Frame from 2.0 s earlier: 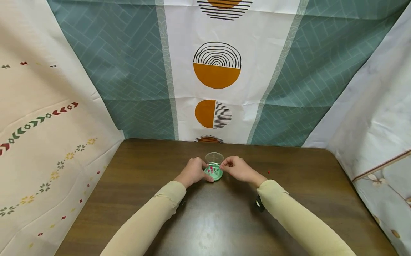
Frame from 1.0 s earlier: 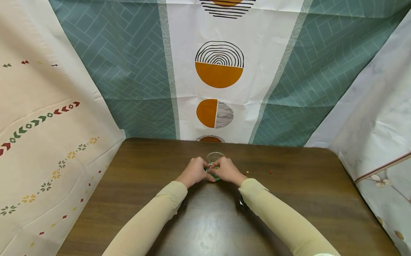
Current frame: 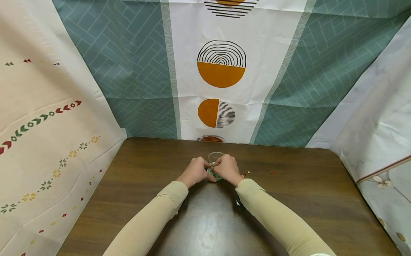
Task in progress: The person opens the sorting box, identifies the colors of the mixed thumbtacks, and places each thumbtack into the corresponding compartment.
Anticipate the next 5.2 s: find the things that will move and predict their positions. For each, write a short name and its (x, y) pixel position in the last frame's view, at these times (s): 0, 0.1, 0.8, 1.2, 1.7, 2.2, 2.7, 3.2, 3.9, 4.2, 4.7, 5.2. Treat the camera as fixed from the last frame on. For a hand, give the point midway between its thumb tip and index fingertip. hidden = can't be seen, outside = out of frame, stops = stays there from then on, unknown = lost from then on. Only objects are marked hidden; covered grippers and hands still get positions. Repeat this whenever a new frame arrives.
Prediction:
pinkish-red thumbtack: (272, 173) (272, 173) (272, 173) (272, 173) (272, 173) (272, 173) (273, 174) (272, 175) (262, 166) (244, 164) (220, 170) (216, 171)
right hand: (211, 169) (212, 169) (215, 163) (242, 154) (273, 161) (273, 172) (270, 174) (270, 176) (260, 167) (241, 166) (218, 172) (216, 176)

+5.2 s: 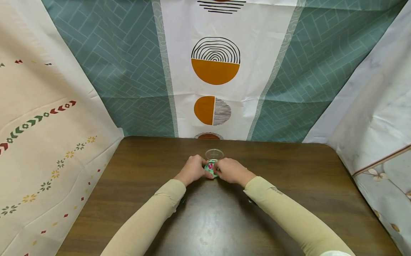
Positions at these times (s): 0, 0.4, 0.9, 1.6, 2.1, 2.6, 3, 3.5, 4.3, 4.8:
right hand: (213, 173) (215, 175) (216, 176) (239, 163) (246, 168) (246, 171) (247, 172) (249, 172) (247, 169) (239, 163)

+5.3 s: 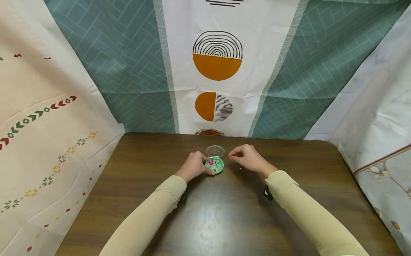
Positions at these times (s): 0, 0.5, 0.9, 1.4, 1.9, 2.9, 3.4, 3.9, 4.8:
red thumbtack with shiny pin: (229, 157) (215, 164) (211, 165) (210, 166) (212, 167) stops
right hand: (228, 158) (213, 166) (209, 169) (208, 171) (211, 171) (218, 160) (239, 159) (242, 166) (244, 170)

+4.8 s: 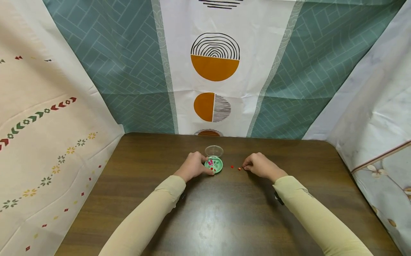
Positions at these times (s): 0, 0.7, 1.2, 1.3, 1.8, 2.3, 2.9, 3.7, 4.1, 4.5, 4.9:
red thumbtack: (243, 167) (243, 166) (238, 158) (236, 157) (226, 157) (217, 164) (215, 168) stops
right hand: (242, 170) (242, 167) (236, 159) (235, 159) (224, 159) (215, 165) (215, 170) (222, 157) (237, 163) (238, 169) (238, 170)

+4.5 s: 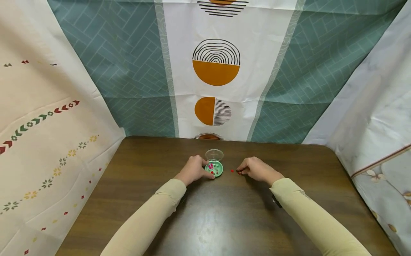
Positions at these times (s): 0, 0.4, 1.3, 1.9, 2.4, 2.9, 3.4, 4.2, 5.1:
red thumbtack: (240, 172) (239, 172) (239, 174) (240, 172) (240, 163) (234, 160) (220, 165) (215, 170) (216, 172)
right hand: (238, 173) (238, 174) (236, 177) (237, 173) (238, 164) (232, 160) (217, 166) (214, 172) (214, 170)

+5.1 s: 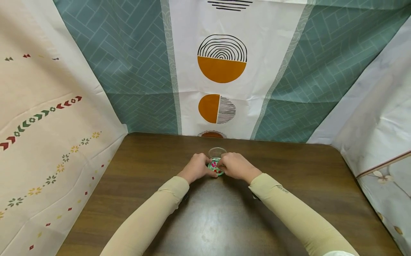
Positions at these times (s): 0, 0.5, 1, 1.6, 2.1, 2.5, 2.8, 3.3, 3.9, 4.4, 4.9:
bright red thumbtack: (236, 170) (236, 170) (236, 170) (236, 169) (234, 162) (228, 162) (223, 164) (219, 168) (218, 170) stops
right hand: (218, 169) (233, 159) (234, 170) (235, 170) (232, 163) (226, 163) (220, 167) (217, 169) (216, 173) (216, 170) (236, 167)

